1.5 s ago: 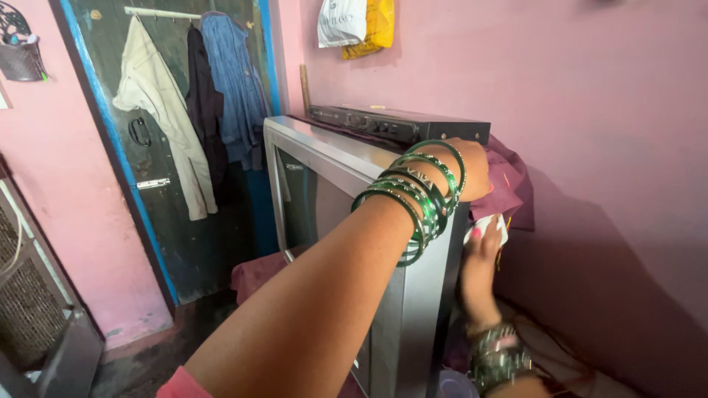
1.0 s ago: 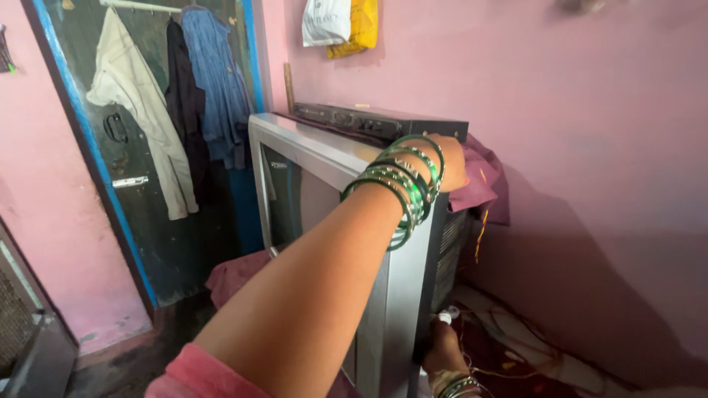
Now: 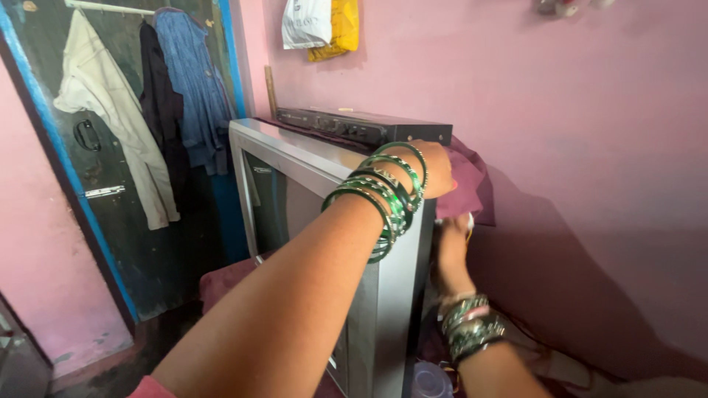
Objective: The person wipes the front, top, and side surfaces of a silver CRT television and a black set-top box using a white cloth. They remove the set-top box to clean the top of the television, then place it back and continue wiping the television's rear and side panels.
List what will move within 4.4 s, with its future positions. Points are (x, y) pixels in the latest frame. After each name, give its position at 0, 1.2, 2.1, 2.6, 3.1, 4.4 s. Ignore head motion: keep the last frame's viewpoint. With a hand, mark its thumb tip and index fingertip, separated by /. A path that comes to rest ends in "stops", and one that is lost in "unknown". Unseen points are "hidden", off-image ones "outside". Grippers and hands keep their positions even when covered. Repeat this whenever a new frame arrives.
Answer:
white cloth: (465, 223) hidden (455, 302) (513, 192) (307, 122) (248, 123)
left hand: (453, 183)/(434, 175) (457, 182)/(434, 174) (460, 178)/(436, 173) (506, 138)/(501, 112) (323, 125)/(326, 115) (260, 126)/(266, 128)
right hand: (460, 209)/(452, 205) (458, 211)/(450, 206) (446, 279)/(442, 278) (531, 152)/(512, 144) (407, 87)/(407, 98) (359, 147)/(392, 118)

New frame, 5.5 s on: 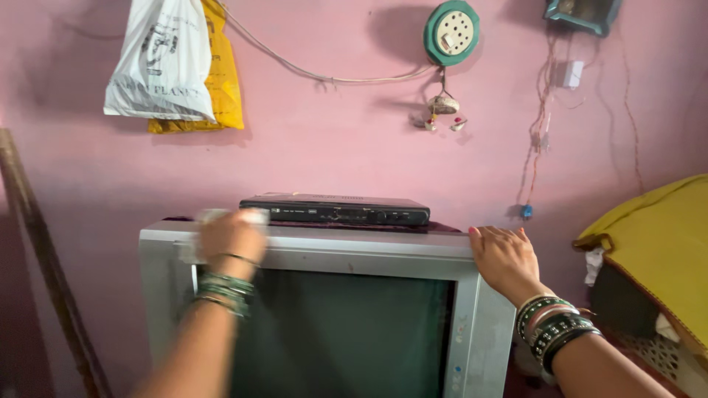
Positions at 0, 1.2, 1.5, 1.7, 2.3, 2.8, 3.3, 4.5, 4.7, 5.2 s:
white cloth: (227, 223) (428, 250) (264, 226) (154, 225) (371, 233) (238, 223) (339, 229) (176, 229) (284, 235) (309, 223)
left hand: (253, 227)/(257, 224) (463, 252)/(459, 237) (278, 235)/(277, 230) (188, 224)/(188, 220) (393, 247)/(399, 242) (279, 226)/(273, 231) (359, 242)/(363, 239) (209, 225)/(204, 227) (319, 239)/(308, 232) (326, 241)/(323, 227)
right hand: (474, 230)/(478, 238) (479, 237)/(477, 235) (470, 249)/(478, 234) (465, 250)/(475, 233) (482, 250)/(479, 238) (469, 257)/(481, 235) (474, 258)/(481, 239) (467, 262)/(483, 235) (466, 260)/(483, 233) (461, 266)/(484, 227)

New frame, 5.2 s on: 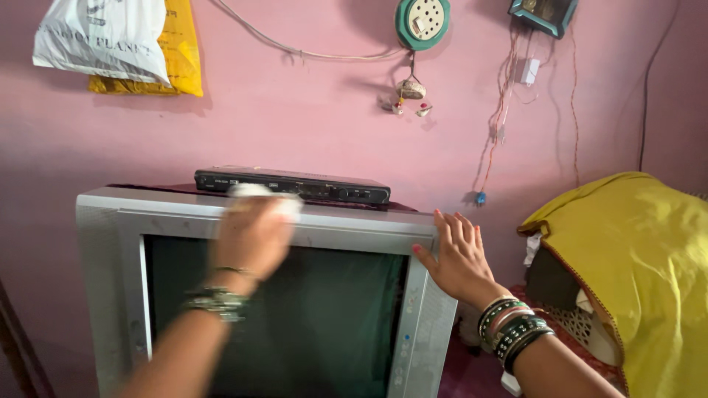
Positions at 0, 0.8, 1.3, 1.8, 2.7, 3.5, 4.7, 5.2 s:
white cloth: (263, 200) (364, 212) (201, 205) (282, 203) (303, 205) (372, 212) (172, 196) (319, 212)
left hand: (281, 220)/(279, 205) (384, 231)/(378, 228) (242, 207)/(235, 209) (298, 223)/(292, 220) (321, 227)/(316, 228) (405, 224)/(399, 215) (203, 216)/(198, 204) (356, 229)/(352, 211)
right hand: (417, 248)/(441, 210) (419, 256)/(442, 213) (416, 248)/(443, 212) (418, 250)/(443, 213) (416, 254)/(424, 214) (396, 268)/(419, 215) (387, 266)/(412, 216) (386, 267)/(408, 214)

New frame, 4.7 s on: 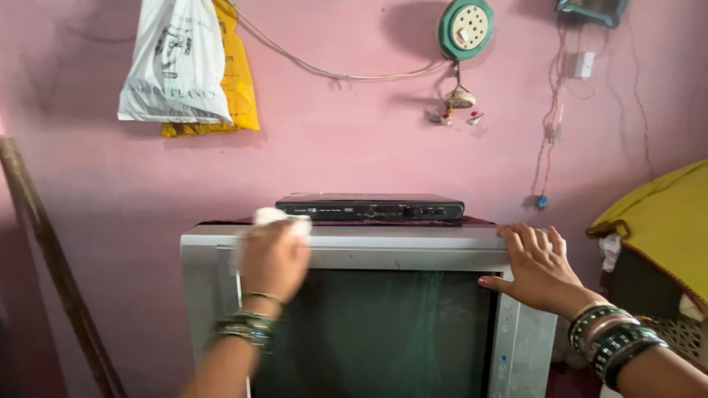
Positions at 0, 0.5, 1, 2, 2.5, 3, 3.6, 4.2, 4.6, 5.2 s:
white cloth: (274, 224) (411, 229) (216, 227) (205, 225) (459, 232) (193, 230) (316, 223) (293, 189) (296, 186) (259, 196)
black set-top box: (371, 207) (371, 207) (371, 207) (371, 207) (371, 207) (371, 207) (371, 207) (385, 210) (392, 201) (374, 216)
left hand: (302, 242)/(296, 230) (453, 244)/(446, 226) (240, 233)/(239, 227) (242, 226)/(238, 228) (484, 251)/(483, 230) (234, 226)/(230, 229) (337, 242)/(339, 229) (307, 192)/(286, 195) (314, 191)/(296, 193) (278, 199)/(263, 205)
right hand: (483, 281)/(503, 226) (482, 281)/(499, 224) (482, 280)/(505, 224) (479, 279)/(503, 224) (491, 284)/(507, 224) (484, 279)/(503, 226) (496, 247)/(510, 234) (447, 191)/(447, 206) (468, 186)/(466, 195) (478, 199)/(470, 217)

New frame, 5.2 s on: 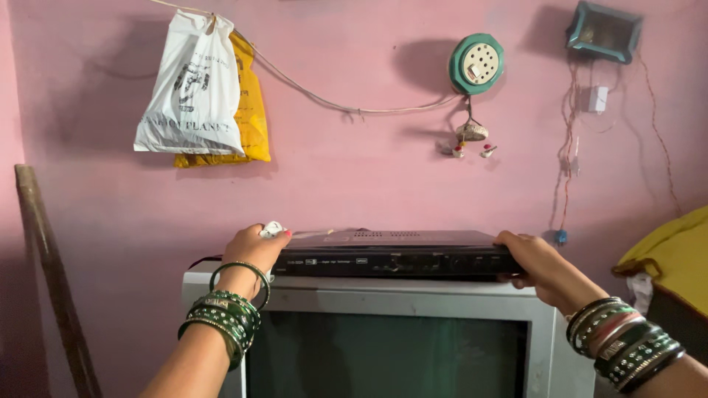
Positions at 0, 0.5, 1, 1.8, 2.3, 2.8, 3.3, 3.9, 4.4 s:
white cloth: (271, 230) (321, 194) (491, 238) (419, 228) (478, 232) (342, 228) (308, 233) (436, 244) (391, 234)
black set-top box: (389, 253) (391, 262) (386, 257) (392, 252) (380, 252) (383, 255) (384, 255) (374, 250) (380, 250)
left hand: (290, 234)/(275, 239) (330, 191)/(325, 195) (477, 246)/(471, 248) (429, 237)/(422, 241) (463, 239)/(448, 241) (370, 237)/(359, 243) (311, 238)/(308, 241) (443, 256)/(438, 260) (422, 245)/(410, 250)
right hand: (500, 238)/(492, 257) (496, 240)/(503, 251) (499, 237)/(502, 242) (469, 252)/(479, 241) (486, 241)/(488, 245) (484, 241)/(487, 244) (491, 240)/(484, 243) (495, 243)/(488, 239) (494, 239)/(488, 238)

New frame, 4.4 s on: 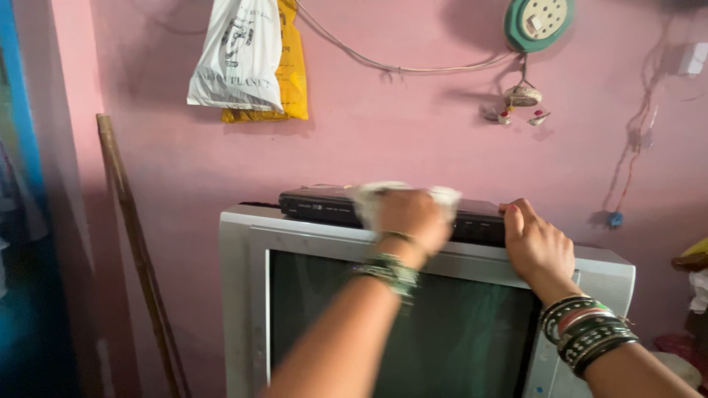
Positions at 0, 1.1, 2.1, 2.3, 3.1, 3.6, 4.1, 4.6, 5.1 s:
white cloth: (404, 199) (387, 204) (341, 194) (443, 201) (496, 208) (376, 192) (396, 198) (442, 214) (303, 198)
left hand: (434, 212)/(423, 217) (400, 209)/(390, 217) (348, 201)/(339, 199) (460, 209)/(452, 205) (483, 210)/(476, 213) (385, 182)/(375, 183) (403, 198)/(396, 199) (494, 212)/(482, 222) (341, 193)/(335, 201)

